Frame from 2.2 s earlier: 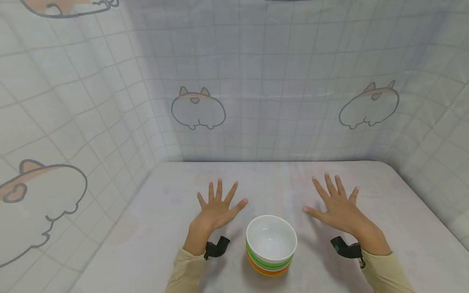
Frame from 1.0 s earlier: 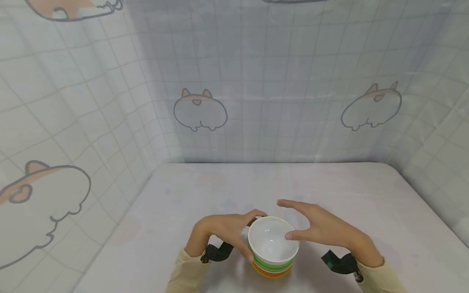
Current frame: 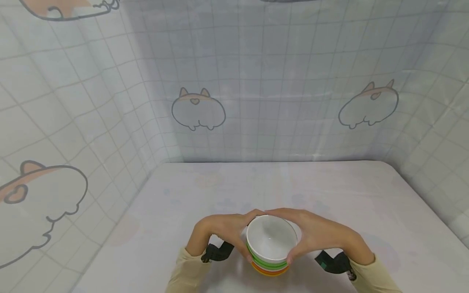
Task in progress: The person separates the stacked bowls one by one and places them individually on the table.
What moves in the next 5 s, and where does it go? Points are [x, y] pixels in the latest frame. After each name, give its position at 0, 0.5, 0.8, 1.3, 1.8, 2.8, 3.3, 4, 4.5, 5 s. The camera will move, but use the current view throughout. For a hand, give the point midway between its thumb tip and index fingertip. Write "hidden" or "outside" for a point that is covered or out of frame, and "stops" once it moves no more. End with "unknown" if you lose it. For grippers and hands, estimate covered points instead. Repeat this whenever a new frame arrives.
white plastic bowl: [272, 238] [271, 238] [271, 237] [273, 233] [278, 221] [301, 205] [304, 207] [306, 207] [305, 209] [302, 214]
right hand: [269, 238] [267, 238] [267, 238] [269, 232] [276, 221] [299, 206] [302, 209] [306, 209] [304, 210] [302, 214]

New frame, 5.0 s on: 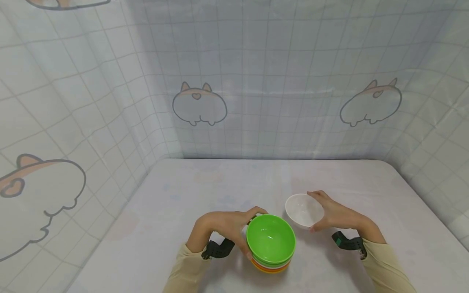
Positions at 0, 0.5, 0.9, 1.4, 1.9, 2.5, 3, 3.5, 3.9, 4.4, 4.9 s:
right hand: [303, 211] [304, 213] [304, 214] [303, 210] [298, 195] [281, 216] [277, 239] [274, 240] [268, 243] [268, 241] [270, 239]

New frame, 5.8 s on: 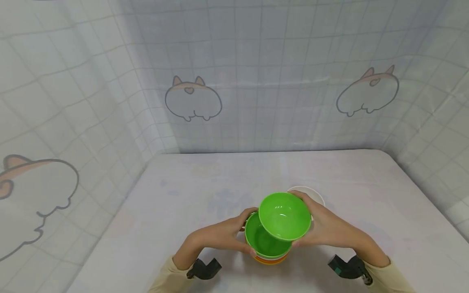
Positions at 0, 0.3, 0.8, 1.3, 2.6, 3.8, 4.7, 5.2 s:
green plastic bowl: [284, 216] [297, 206] [320, 202] [335, 202] [350, 193] [353, 203] [356, 208] [357, 204]
left hand: [253, 231] [256, 231] [261, 239] [258, 243] unknown
right hand: [284, 219] [297, 209] [318, 204] [333, 203] [350, 196] [351, 204] [353, 209] [356, 201]

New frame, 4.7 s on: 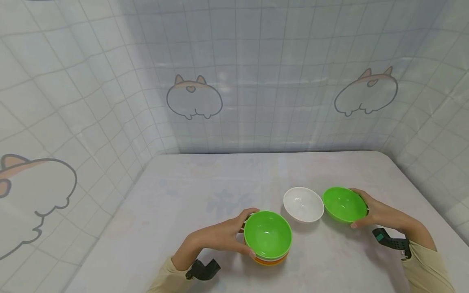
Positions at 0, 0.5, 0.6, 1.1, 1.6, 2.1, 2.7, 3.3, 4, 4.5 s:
green plastic bowl: [268, 234] [268, 234] [268, 234] [268, 234] [268, 234] [268, 234] [268, 234] [271, 232] [272, 232] [281, 223]
right hand: [346, 207] [349, 200] [350, 195] [342, 188] [317, 201] [290, 222] [273, 236] [269, 234] [270, 235] [280, 225]

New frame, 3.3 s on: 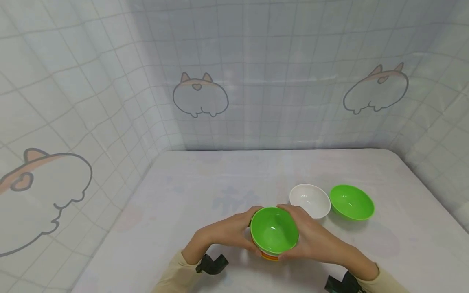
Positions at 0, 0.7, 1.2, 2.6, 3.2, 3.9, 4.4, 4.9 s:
green plastic bowl: [275, 230] [276, 231] [285, 222] [330, 237] [329, 245] [326, 245] stops
right hand: [272, 233] [273, 234] [283, 225] [329, 239] [326, 248] stops

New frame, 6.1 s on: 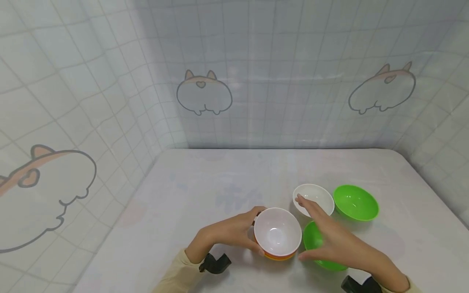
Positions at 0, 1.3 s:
right hand: [293, 229] [274, 231]

